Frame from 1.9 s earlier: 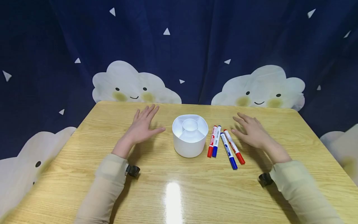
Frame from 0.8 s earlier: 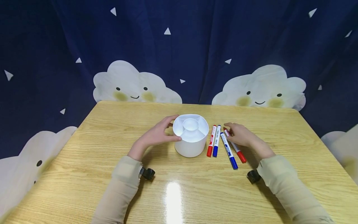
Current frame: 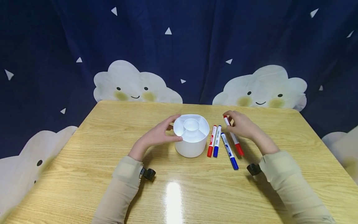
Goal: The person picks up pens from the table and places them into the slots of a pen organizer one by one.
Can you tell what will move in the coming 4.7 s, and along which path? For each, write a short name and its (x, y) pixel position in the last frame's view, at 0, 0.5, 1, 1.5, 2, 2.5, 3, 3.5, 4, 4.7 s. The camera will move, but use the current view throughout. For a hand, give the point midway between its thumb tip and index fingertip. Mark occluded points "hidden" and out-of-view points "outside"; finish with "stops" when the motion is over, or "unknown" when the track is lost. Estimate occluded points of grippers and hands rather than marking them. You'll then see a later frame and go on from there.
red-capped white marker: (233, 136) (227, 125) (221, 116) (217, 105) (211, 98) (204, 100) (201, 108) (199, 113) stops
right hand: (227, 121) (222, 109) (218, 100) (217, 91) (215, 84) (210, 87) (208, 96) (206, 105) (203, 111) (209, 112)

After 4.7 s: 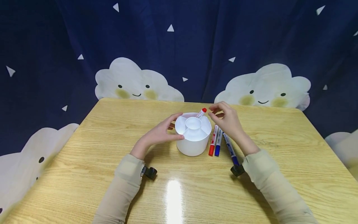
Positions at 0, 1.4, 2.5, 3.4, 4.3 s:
blue-capped white marker: (231, 150) (230, 151) (230, 139) (226, 120) (217, 104)
right hand: (211, 111) (225, 135) (224, 122) (225, 100) (225, 88)

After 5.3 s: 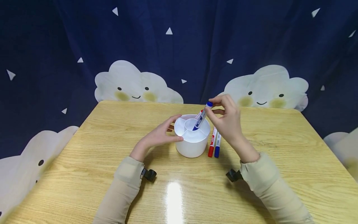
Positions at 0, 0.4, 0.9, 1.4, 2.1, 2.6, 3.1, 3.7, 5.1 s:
blue-capped white marker: (201, 118) (199, 122) (197, 125) stops
blue-capped white marker: (218, 143) (218, 143) (218, 143) (218, 143) (218, 143) (219, 142) (220, 141) (223, 131) (224, 109)
right hand: (209, 105) (206, 111) (201, 119) (208, 115) (219, 123) (220, 128) (222, 127) (226, 115) (233, 96)

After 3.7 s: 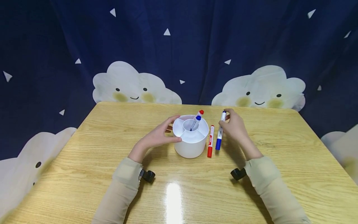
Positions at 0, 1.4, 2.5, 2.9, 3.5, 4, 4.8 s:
blue-capped white marker: (221, 131) (221, 109) (208, 121) (206, 123) (202, 122) stops
right hand: (224, 116) (231, 96) (213, 110) (210, 115) (213, 112) (216, 118) (215, 127)

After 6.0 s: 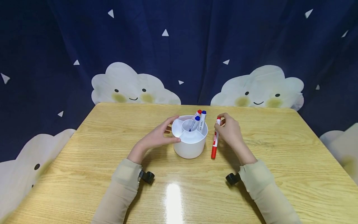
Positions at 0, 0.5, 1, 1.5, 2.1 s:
red-capped marker with red label: (216, 138) (218, 130) (218, 122) (211, 118) (201, 132)
right hand: (219, 121) (222, 113) (224, 103) (221, 102) (208, 120)

